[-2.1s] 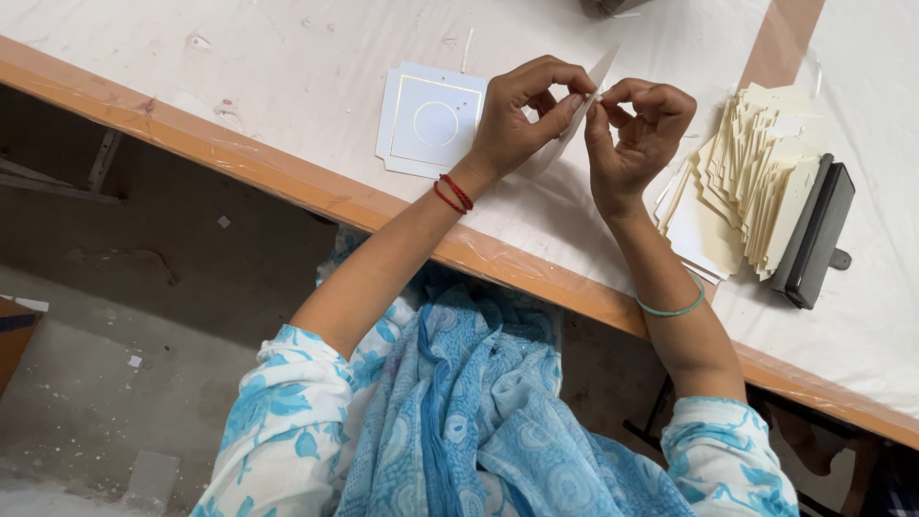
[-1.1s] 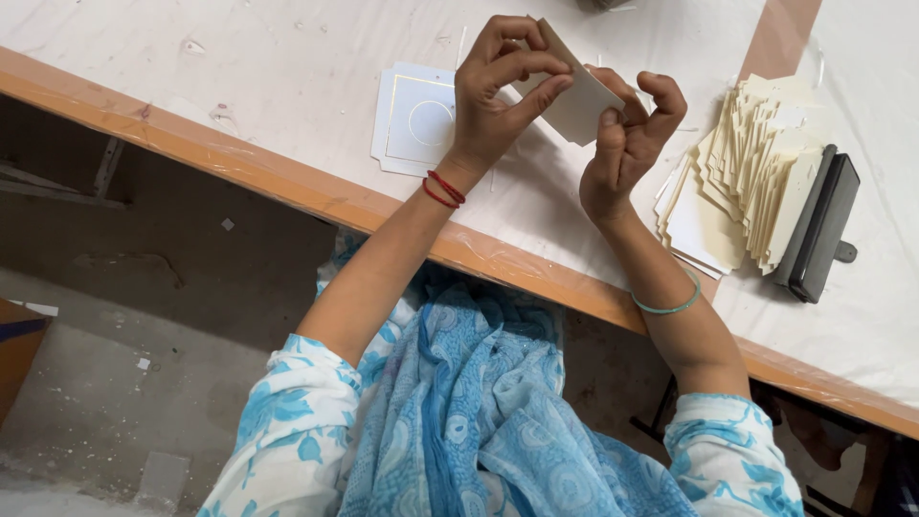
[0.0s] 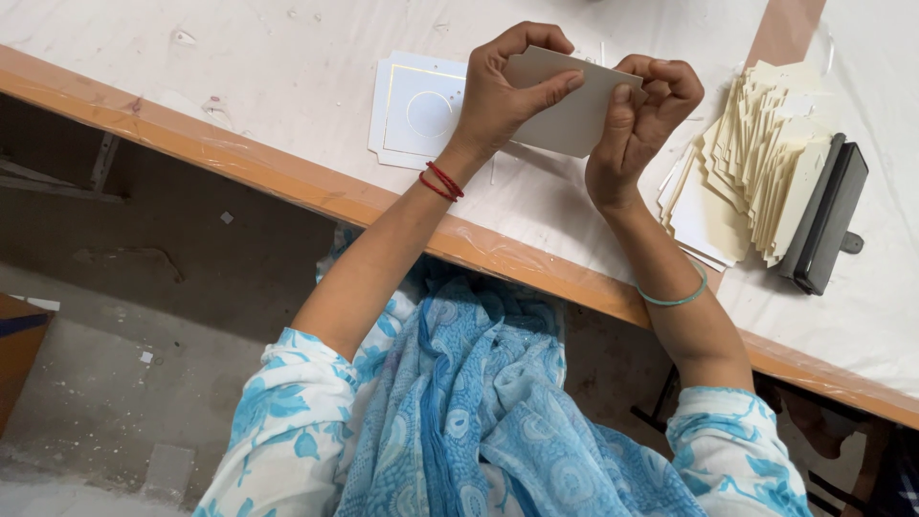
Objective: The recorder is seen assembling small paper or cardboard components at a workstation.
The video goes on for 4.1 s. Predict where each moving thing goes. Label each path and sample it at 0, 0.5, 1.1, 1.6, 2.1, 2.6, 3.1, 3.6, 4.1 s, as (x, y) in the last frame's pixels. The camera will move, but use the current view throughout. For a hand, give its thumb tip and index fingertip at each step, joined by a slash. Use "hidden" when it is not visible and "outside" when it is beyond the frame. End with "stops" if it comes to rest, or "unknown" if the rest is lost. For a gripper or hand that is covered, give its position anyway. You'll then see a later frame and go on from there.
cream notched card with grey back: (566, 103) (565, 104) (550, 99) (786, 187) (775, 177) (769, 197) stops
cream card with gold square and circle: (427, 115) (427, 115) (427, 115) (427, 115) (427, 115) (427, 115) (463, 128) (438, 125) (455, 112)
black phone in flip case: (831, 217) (831, 217) (831, 217) (842, 199) (857, 206) (844, 217) (830, 212) (820, 207) (805, 213)
left hand: (579, 80)/(568, 49) (577, 81)/(564, 67) (571, 59)/(551, 55) (851, 152)/(852, 128) (819, 161)/(821, 144) (680, 151)/(693, 126) (461, 172)/(456, 65) (434, 164)/(439, 72) (408, 105)/(409, 70)
right hand: (624, 87)/(652, 67) (619, 85)/(655, 64) (823, 227)/(889, 206) (814, 238)/(837, 220) (798, 230)/(852, 216) (781, 238)/(835, 228) (769, 241)/(818, 229) (761, 241)/(805, 229) (763, 213)/(791, 201)

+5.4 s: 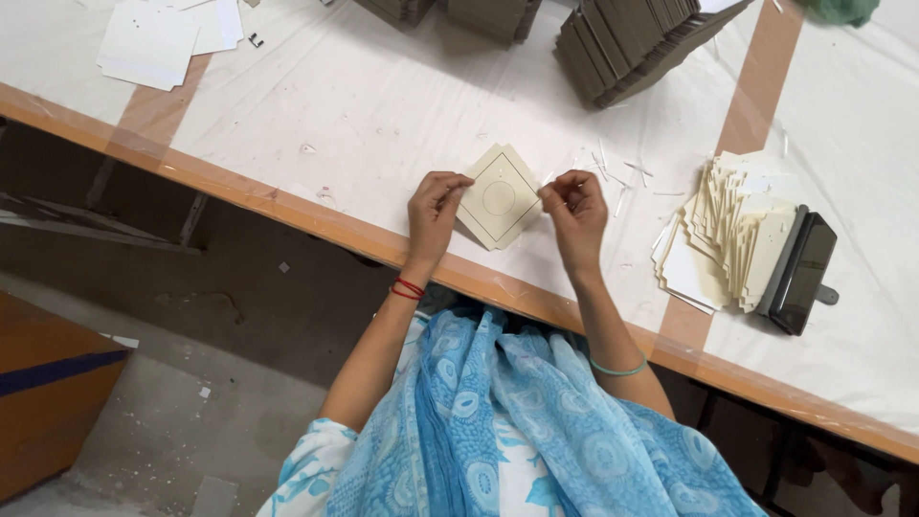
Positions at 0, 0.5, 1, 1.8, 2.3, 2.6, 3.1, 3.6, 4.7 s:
cream card with gold square and circle: (498, 197) (495, 201) (488, 208) (472, 223) (475, 210) (475, 210) (475, 215) (471, 217) (476, 223)
left hand: (462, 188)/(470, 181) (474, 197)/(472, 199) (476, 198)/(475, 201) (473, 196)/(478, 204) (471, 193)/(473, 196) stops
right hand: (547, 188)/(558, 182) (491, 211)/(488, 207) (486, 219)/(479, 208) (483, 204)/(507, 174) (489, 203)/(511, 175) (479, 201)/(501, 177) stops

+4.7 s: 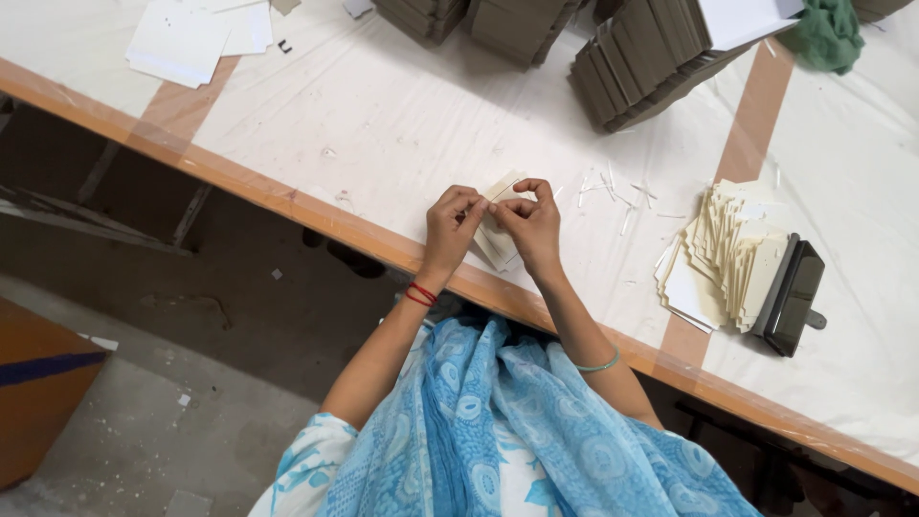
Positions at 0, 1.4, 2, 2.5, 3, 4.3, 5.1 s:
cream card with gold square and circle: (498, 221) (500, 245) (497, 236) (499, 228) stops
right hand: (494, 203)/(517, 190) (496, 210)/(510, 209) (497, 202)/(507, 204) (499, 200)/(509, 203) (501, 198)/(512, 202) (503, 202)/(510, 206) (502, 207)/(510, 210)

